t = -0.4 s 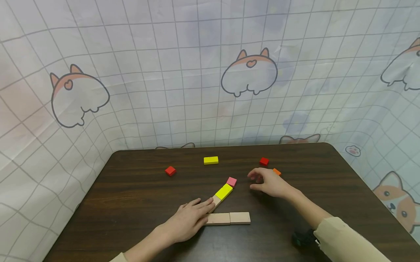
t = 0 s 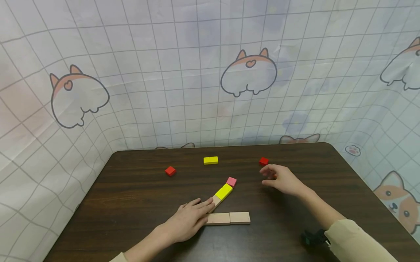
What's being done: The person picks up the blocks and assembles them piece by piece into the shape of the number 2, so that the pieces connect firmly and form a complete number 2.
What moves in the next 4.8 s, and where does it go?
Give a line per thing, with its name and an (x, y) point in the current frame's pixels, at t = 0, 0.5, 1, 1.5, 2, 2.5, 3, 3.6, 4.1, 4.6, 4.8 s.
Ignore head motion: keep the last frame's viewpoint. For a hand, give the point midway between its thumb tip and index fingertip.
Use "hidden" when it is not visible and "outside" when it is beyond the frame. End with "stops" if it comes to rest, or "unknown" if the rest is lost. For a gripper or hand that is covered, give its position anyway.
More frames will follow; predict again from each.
small orange block: (275, 173) (275, 173) (275, 173) (274, 173) (274, 172) (268, 169) (259, 169) (249, 170) (241, 171) (237, 172) (235, 172)
right hand: (259, 176) (271, 172) (272, 171) (272, 173) (270, 171) (265, 168) (257, 168) (248, 169) (240, 170) (236, 171) (234, 171)

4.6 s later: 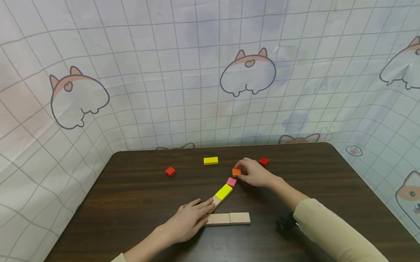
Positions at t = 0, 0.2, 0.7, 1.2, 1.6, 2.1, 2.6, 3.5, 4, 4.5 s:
right hand: (235, 171) (234, 171) (232, 170) (232, 173) (232, 173) (234, 172) (243, 166) (261, 161) stops

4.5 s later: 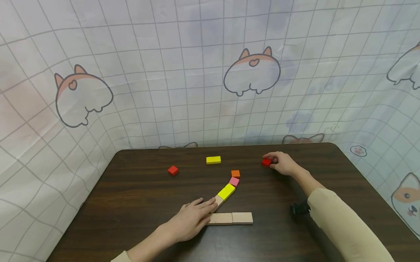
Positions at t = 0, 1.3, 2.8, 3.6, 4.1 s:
small red block: (266, 162) (260, 164) (234, 165) stops
right hand: (264, 160) (258, 162) (233, 163) stops

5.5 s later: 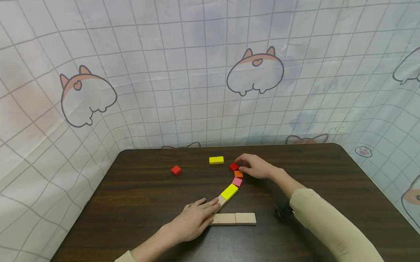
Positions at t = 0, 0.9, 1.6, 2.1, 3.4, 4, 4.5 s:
right hand: (236, 164) (235, 172) stops

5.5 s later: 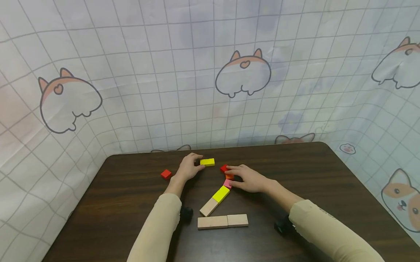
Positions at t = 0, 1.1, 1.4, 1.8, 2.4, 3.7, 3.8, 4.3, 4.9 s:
left hand: (204, 160) (208, 161) (209, 162) (210, 166) (210, 166) (179, 162) (176, 163) (168, 170) (168, 173)

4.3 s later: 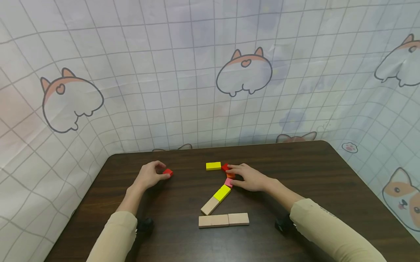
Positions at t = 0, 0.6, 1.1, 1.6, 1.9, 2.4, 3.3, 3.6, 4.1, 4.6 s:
small red block: (168, 173) (167, 173) (168, 171) (177, 165) (182, 164) (190, 166) (198, 167) (200, 169) stops
left hand: (169, 169) (169, 172) (170, 170) (178, 165) (184, 165) (191, 166) (199, 166) stops

